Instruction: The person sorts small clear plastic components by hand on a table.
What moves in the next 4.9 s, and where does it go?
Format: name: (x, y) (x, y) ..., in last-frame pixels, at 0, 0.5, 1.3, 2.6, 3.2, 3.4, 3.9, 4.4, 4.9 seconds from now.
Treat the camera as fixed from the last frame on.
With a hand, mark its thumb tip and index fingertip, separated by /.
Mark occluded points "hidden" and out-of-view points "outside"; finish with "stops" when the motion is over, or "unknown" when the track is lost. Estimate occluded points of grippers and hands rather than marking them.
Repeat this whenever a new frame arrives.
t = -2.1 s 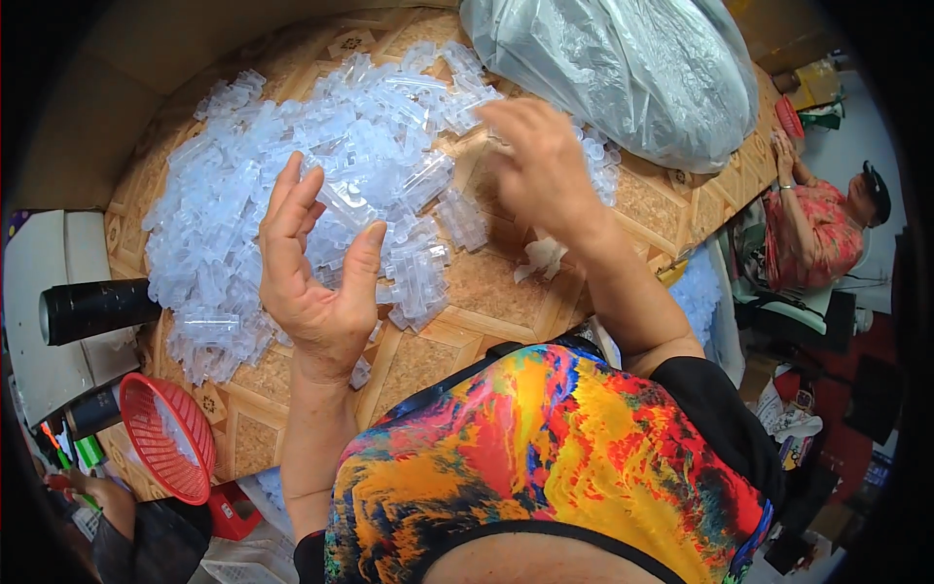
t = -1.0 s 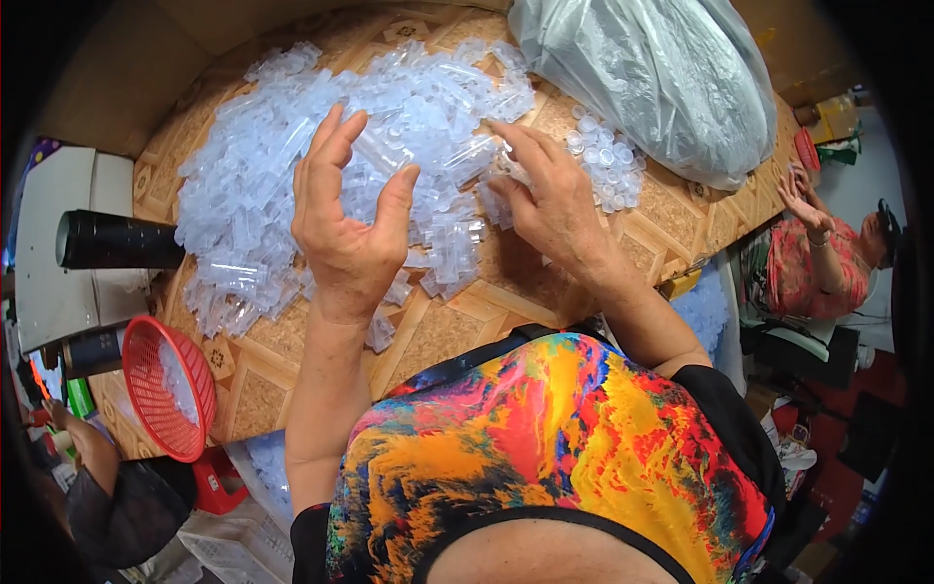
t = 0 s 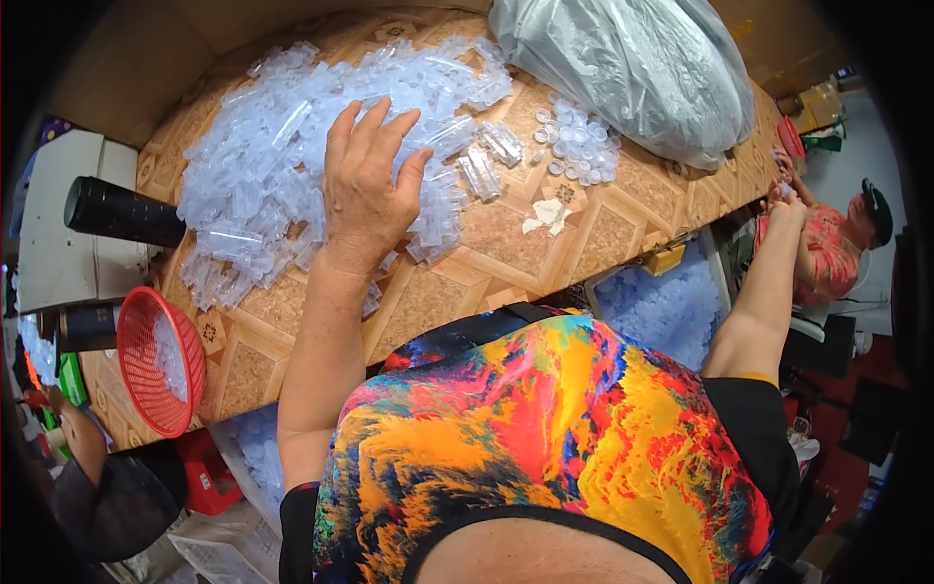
clear plastic component: (501, 143) (501, 143) (618, 81) (758, 181) hidden hidden hidden hidden hidden
clear plastic component: hidden hidden hidden hidden hidden (477, 25) (480, 24) (548, 211) (554, 256)
left hand: (416, 153)/(408, 110) (415, 160)/(403, 120) (409, 151)/(407, 117) (428, 137)/(429, 101) (412, 127)/(413, 88) (399, 126)/(397, 85) (403, 135)/(402, 95) (431, 150)/(432, 118) (461, 179)/(460, 152)
right hand: (788, 186)/(782, 175) (709, 118)/(710, 103) (641, 96)/(625, 63) (734, 172)/(742, 175) (494, 79)/(484, 54) (491, 53)/(478, 33) (490, 41)/(471, 2) (554, 200)/(568, 207) (559, 271)/(552, 225)

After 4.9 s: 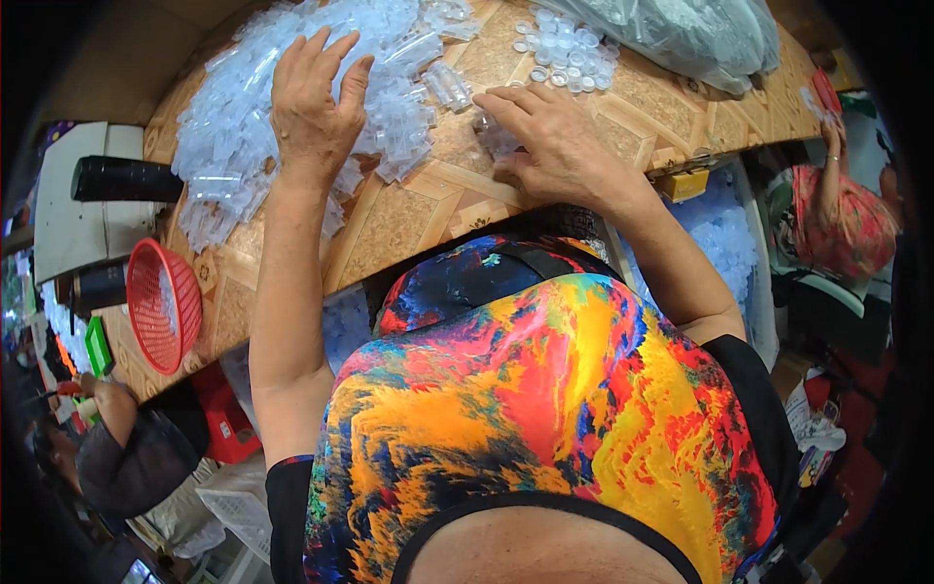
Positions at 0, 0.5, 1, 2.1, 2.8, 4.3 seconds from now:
clear plastic component: (448, 88) (457, 88) (466, 105) (460, 86) (404, 35) (401, 41)
clear plastic component: (496, 134) (531, 132) (548, 117) hidden outside outside
left hand: (366, 64)/(357, 39) (468, 111)/(481, 73) (502, 121)/(513, 86) (448, 85)/(443, 40) outside outside
right hand: (509, 154)/(483, 97) (530, 157)/(527, 92) (547, 150)/(549, 81) outside outside outside

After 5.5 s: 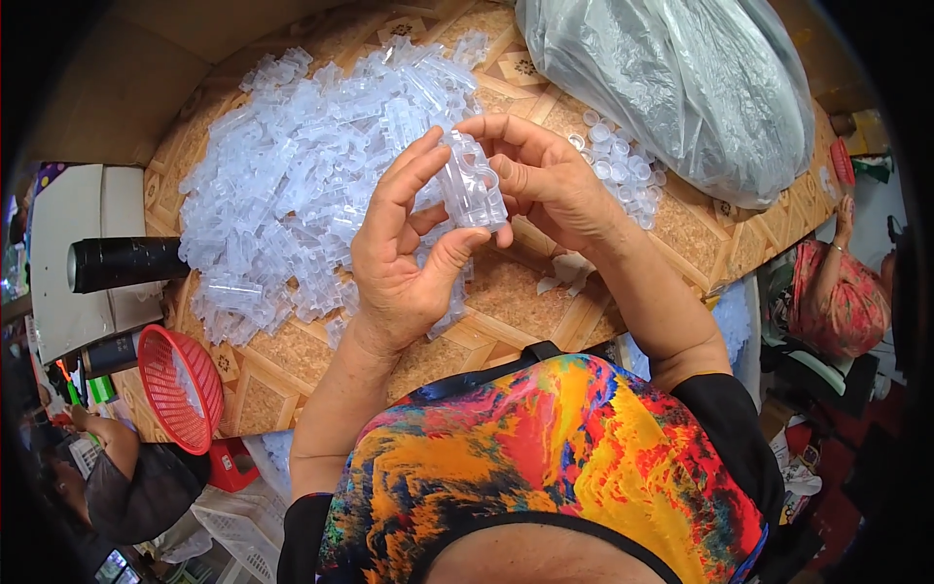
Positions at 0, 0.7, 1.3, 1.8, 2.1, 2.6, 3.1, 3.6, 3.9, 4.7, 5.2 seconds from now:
clear plastic component: (467, 184) (325, 206) hidden hidden hidden hidden hidden hidden hidden hidden hidden
clear plastic component: (482, 172) (479, 136) hidden hidden hidden hidden hidden hidden hidden hidden hidden
bunch of clear plastic components: hidden hidden (419, 343) (438, 330) (442, 350) (423, 335) (345, 281) hidden hidden hidden hidden
heap of clear plastic components: (314, 175) (314, 175) (314, 175) (314, 175) (314, 175) (314, 175) (314, 175) (314, 175) (321, 165) (274, 201) (225, 297)
left hand: (479, 231)/(438, 146) (368, 237)/(300, 172) (446, 386)/(360, 335) (449, 356)/(397, 322) (465, 381)/(414, 332) (428, 367)/(397, 336) (361, 328)/(296, 280) (188, 132)/(171, 98) (233, 69)/(210, 68) (224, 38)/(239, 31) (237, 359)/(181, 317)
right hand: (486, 156)/(453, 133) (483, 183)/(474, 88) (490, 306)/(428, 239) (486, 332)/(444, 276) (490, 341)/(435, 282) (467, 334)/(426, 291) (415, 271)/(331, 202) (319, 13)/outside (334, 13)/(357, 9) (247, 36)/(255, 39) (310, 325)/(242, 315)

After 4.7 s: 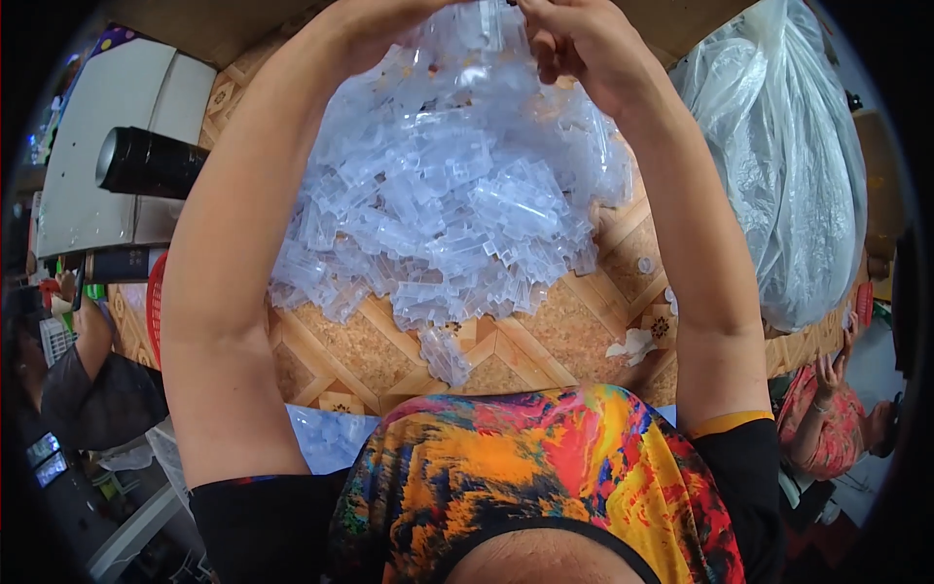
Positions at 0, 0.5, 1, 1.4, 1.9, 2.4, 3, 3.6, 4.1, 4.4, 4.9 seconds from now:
heap of clear plastic components: (445, 190) (433, 313) (441, 194) (432, 166) (450, 132) (436, 79) stops
bunch of clear plastic components: hidden hidden hidden hidden (475, 229) (471, 193) (768, 304) (848, 427) (855, 390) (788, 414) (788, 414)
left hand: outside (395, 376)/(346, 312) (311, 288)/(285, 255) (353, 319)/(288, 263) (484, 282)/(410, 218) (474, 281)/(425, 210) (821, 449)/(835, 400) (857, 427)/(864, 396) (856, 384)/(853, 349) (838, 385)/(842, 369) (571, 436)/(553, 404)
right hand: (517, 0)/(505, 5) (517, 370)/(482, 355) (467, 396)/(428, 377) (535, 302)/(581, 221) (523, 324)/(536, 247) (488, 325)/(510, 218) (743, 457)/(831, 384) (834, 415)/(848, 415) (839, 351)/(848, 363) (841, 344)/(844, 339) (865, 361)/(873, 354)

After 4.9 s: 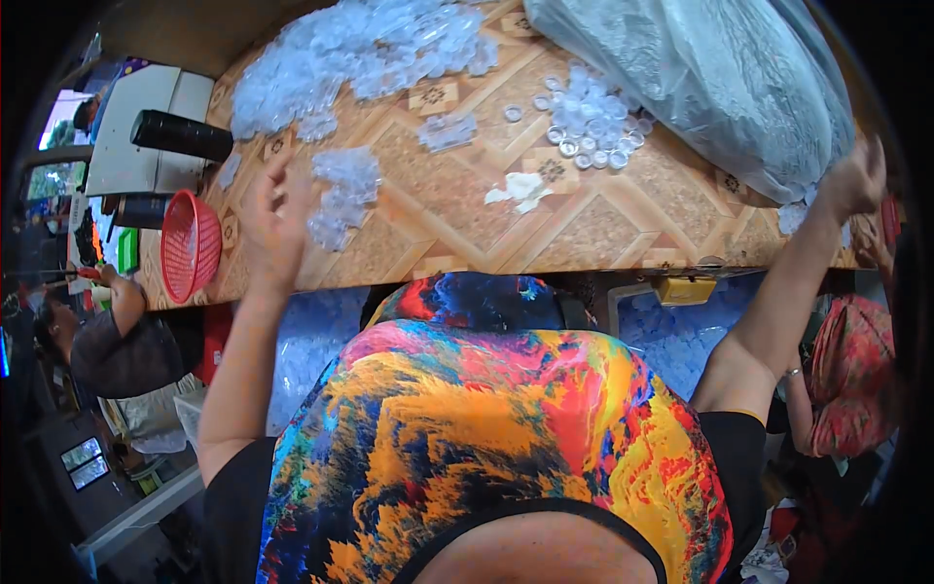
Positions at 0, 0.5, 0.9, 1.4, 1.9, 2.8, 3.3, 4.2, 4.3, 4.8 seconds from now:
clear plastic component: hidden hidden (372, 172) (368, 195) (364, 181) (289, 70) (319, 98) (330, 107) (332, 108) (320, 103)
clear plastic component: hidden hidden hidden hidden hidden (305, 145) (305, 145) (330, 100) (319, 97) (327, 99)
left hand: (302, 178)/(288, 155) (341, 228)/(315, 177) (315, 236)/(297, 198) (327, 228)/(314, 194) (352, 227)/(328, 178) (270, 80)/(278, 72) (313, 122)/(304, 98) (335, 136)/(324, 94) (338, 138)/(324, 95) (327, 136)/(310, 94)

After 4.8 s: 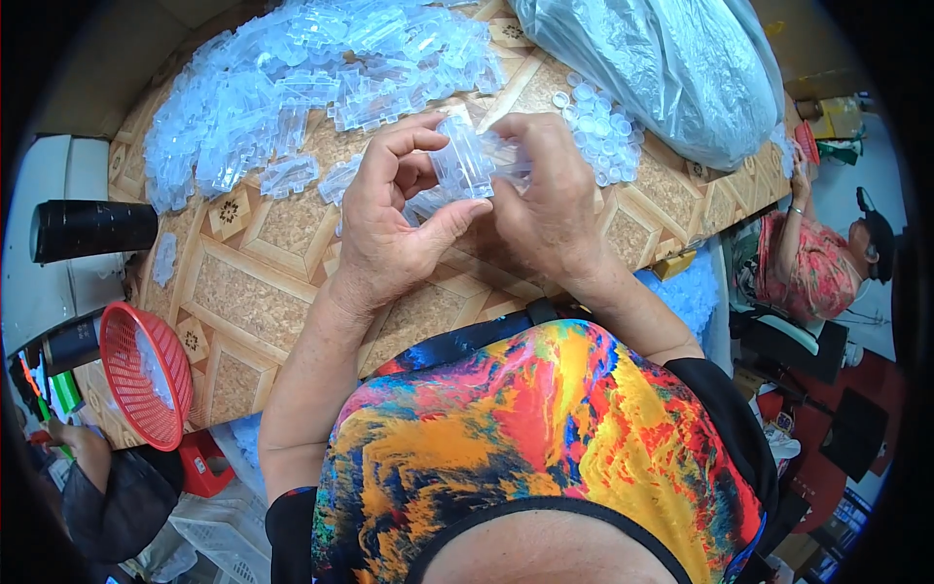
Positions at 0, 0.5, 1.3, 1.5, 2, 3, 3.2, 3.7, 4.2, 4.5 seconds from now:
clear plastic component: (461, 155) (453, 147) (437, 128) (438, 128) (420, 118) (438, 127) (459, 117) (534, 102) (515, 120) (557, 93)
clear plastic component: (505, 158) (504, 170) (455, 126) (452, 127) (440, 111) (493, 119) (536, 113) (633, 104) (599, 96) (609, 82)
left hand: (479, 207)/(441, 137) (471, 196)/(430, 127) (452, 183)/(416, 111) (447, 181)/(424, 112) (443, 174)/(425, 87) (391, 116)/(450, 112) (405, 96)/(469, 107) (500, 69)/(535, 95) (480, 94)/(507, 104) (522, 73)/(537, 79)
right hand: (494, 176)/(505, 123) (510, 208)/(482, 110) (444, 205)/(445, 76) (447, 186)/(431, 77) (427, 145)/(414, 80) (475, 120)/(439, 88) (531, 86)/(486, 83) (647, 97)/(592, 71) (611, 105)/(586, 73) (612, 99)/(586, 63)

